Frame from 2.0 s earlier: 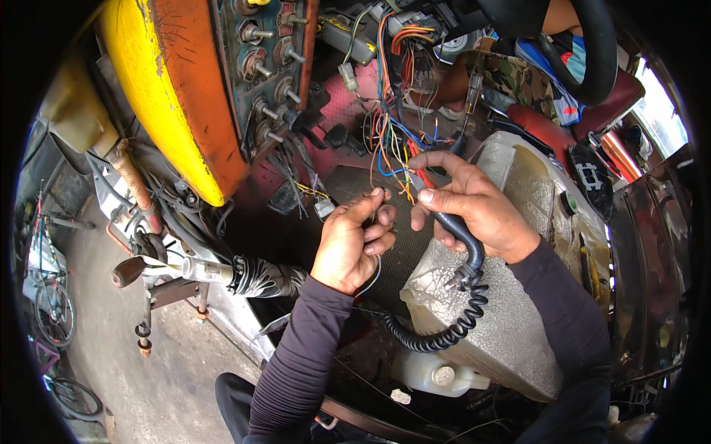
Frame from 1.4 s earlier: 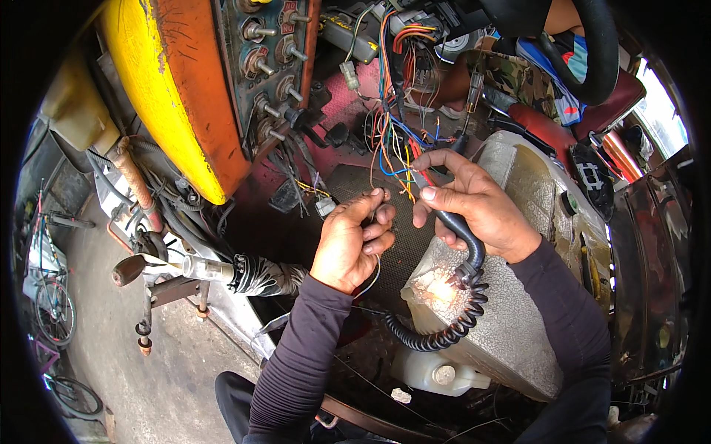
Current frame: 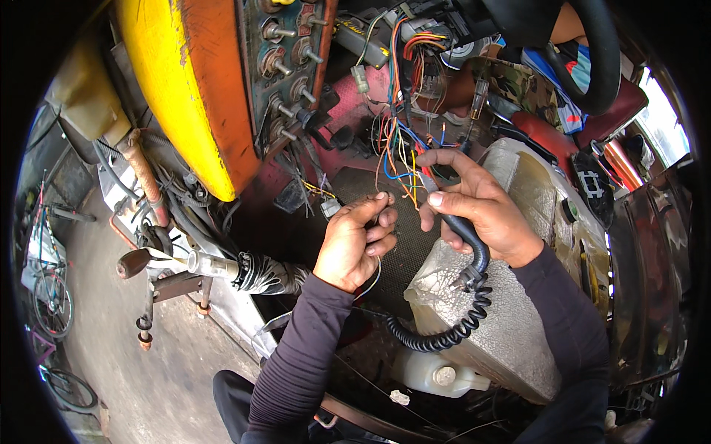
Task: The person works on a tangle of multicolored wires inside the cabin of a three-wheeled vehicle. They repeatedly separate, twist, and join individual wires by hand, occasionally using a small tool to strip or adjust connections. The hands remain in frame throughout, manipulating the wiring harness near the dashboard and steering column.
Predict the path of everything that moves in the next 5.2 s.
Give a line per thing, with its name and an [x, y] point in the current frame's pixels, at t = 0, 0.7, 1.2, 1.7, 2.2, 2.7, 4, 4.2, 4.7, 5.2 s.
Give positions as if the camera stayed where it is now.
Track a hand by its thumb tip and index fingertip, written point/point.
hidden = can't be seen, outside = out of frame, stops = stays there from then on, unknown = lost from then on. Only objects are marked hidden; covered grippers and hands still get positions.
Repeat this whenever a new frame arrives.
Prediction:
test light probe with black coiled cord: [478, 255] [477, 256] [477, 256] [477, 256] [557, 241] [562, 232] [550, 219] stops
left hand: [379, 194]/[391, 201] [377, 194]/[387, 199] [376, 193]/[388, 199] [375, 194]/[386, 199] [373, 194]/[383, 199] [370, 193]/[381, 198] [381, 195]/[390, 192] [390, 202]/[390, 193] [394, 193]/[397, 188] [390, 191]/[393, 188]
right hand: [433, 194]/[421, 165] [431, 194]/[421, 169] [430, 196]/[420, 177] [431, 195]/[421, 177] [503, 192]/[491, 176] [549, 195]/[545, 178] [433, 190]/[426, 188] [424, 187]/[412, 181] [409, 176]/[401, 181] [424, 178]/[419, 178]

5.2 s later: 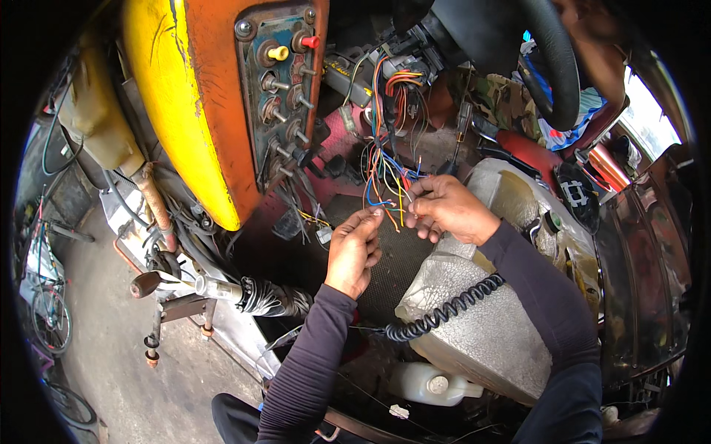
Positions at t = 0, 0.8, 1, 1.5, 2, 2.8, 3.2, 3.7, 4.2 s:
bundle of multicolored wires: [384, 175] [391, 174] [392, 176] [389, 177] [389, 176] [390, 201] [388, 180] [388, 175] [388, 186]
left hand: [379, 217]/[382, 214] [389, 210]/[392, 197] [367, 191]/[369, 189] [379, 198]/[378, 193] [352, 192]/[360, 185] [377, 202]/[383, 193] [390, 208]/[390, 199] [391, 206]/[389, 198] [372, 184]/[375, 176]

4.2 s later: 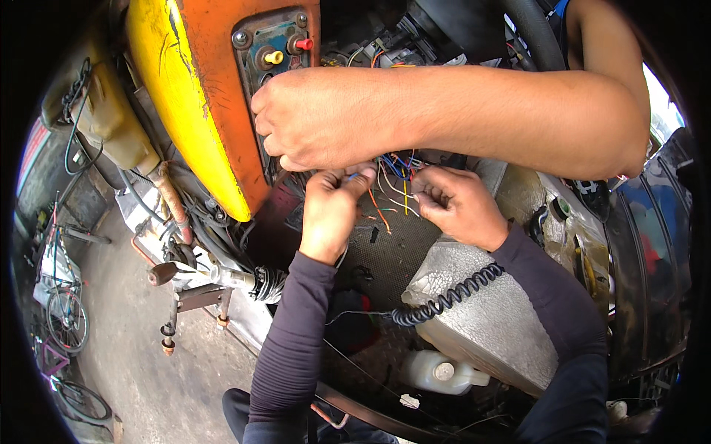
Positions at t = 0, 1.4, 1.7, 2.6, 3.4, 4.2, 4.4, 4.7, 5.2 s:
bundle of multicolored wires: [391, 175] [390, 162] [391, 162] [395, 164] [392, 161] [388, 157] stops
left hand: [375, 174]/[378, 166] [395, 189]/[394, 185] [393, 188]/[393, 183] [393, 184]/[391, 180] [400, 191]/[397, 183] [398, 190]/[399, 183] [398, 191]/[403, 186] [399, 196]/[398, 187] [397, 190]/[394, 187]
right hand: [417, 199]/[420, 192] [415, 195]/[411, 186] [419, 196]/[413, 181] [424, 214]/[430, 204] [425, 200]/[412, 183] [423, 200]/[408, 184] [417, 197]/[408, 182] [414, 189]/[414, 179] [426, 195]/[417, 175]

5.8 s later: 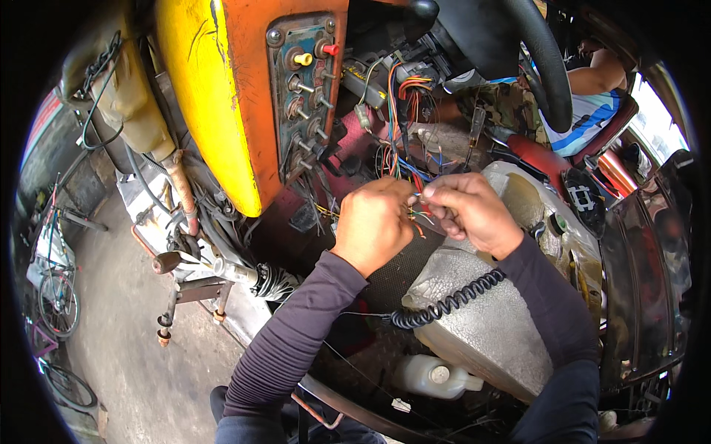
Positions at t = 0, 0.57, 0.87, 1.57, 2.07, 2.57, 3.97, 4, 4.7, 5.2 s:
test light probe with black coiled cord: [537, 232] [537, 232] [537, 232] [537, 232] [532, 242] [525, 250] [489, 251] [489, 253] [504, 247] [477, 251]
bundle of multicolored wires: [400, 164] [400, 165] [405, 172] [403, 176] [403, 176] [403, 176] [401, 179] [401, 179] [404, 173] [395, 171]
left hand: [405, 206]/[408, 195] [407, 202]/[412, 191] [400, 198]/[394, 173] [393, 224]/[392, 222] [391, 224]/[383, 203] [397, 221]/[399, 203] [378, 219]/[378, 209] [378, 219]/[378, 209] [370, 195]/[368, 189] [377, 222]/[372, 213]
right hand: [431, 191]/[431, 204] [428, 195]/[429, 198] [430, 194]/[428, 198] [481, 186]/[478, 173] [525, 222]/[539, 220] [492, 217]/[490, 203] [437, 214]/[433, 192] [434, 215]/[430, 194] [440, 208]/[439, 195] [414, 193]/[413, 176]

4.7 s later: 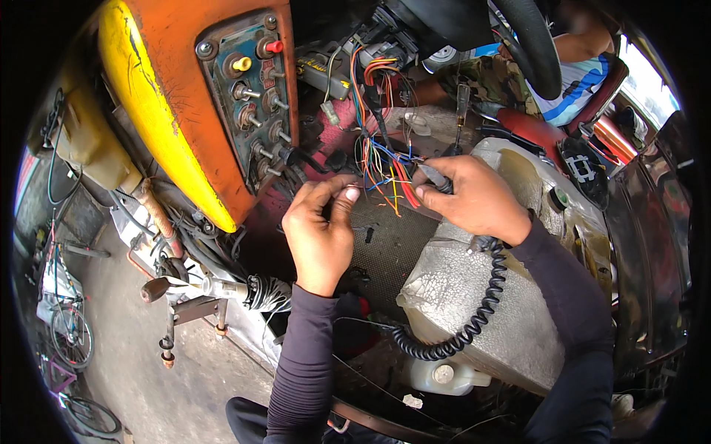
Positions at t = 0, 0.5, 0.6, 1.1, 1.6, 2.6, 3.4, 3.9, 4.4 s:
test light probe with black coiled cord: [492, 244] [466, 250] [460, 250] [448, 250] [441, 251] [429, 259] [414, 264] [434, 281] [401, 103]
left hand: [349, 193]/[346, 187] [362, 219]/[355, 210] [364, 224]/[356, 213] [377, 212]/[371, 203] [375, 207]/[369, 200] [363, 215]/[371, 202] [370, 209]/[382, 211] [363, 209]/[373, 214] [356, 215]/[366, 221]
right hand: [425, 198]/[424, 183] [396, 185]/[393, 166] [395, 180]/[395, 164] [386, 201]/[385, 187] [388, 202]/[384, 198] [393, 202]/[390, 198] [384, 209]/[381, 206] [382, 164]/[379, 122] [340, 0]/outside

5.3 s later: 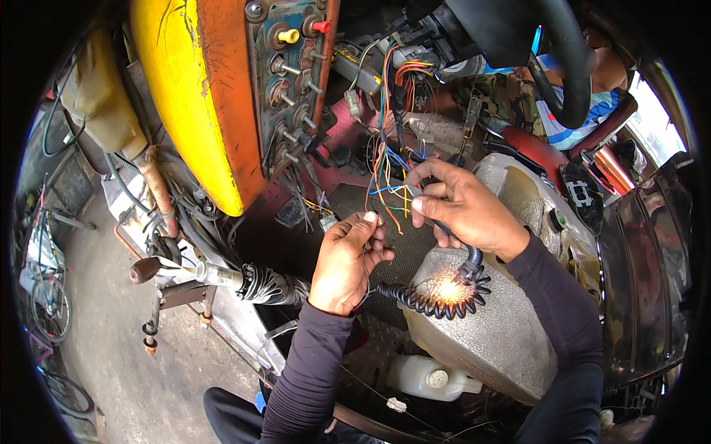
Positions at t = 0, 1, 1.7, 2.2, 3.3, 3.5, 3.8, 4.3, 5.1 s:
test light probe with black coiled cord: [471, 258] [486, 158] [484, 136] [497, 160] [483, 274] [484, 273] [481, 275] [490, 274] [479, 276]
right hand: [415, 202]/[409, 188] [421, 11]/outside outside outside [416, 224]/[413, 217] [418, 226]/[414, 215] [412, 246]/[410, 238] [421, 242]/[416, 233] [408, 244]/[410, 239]

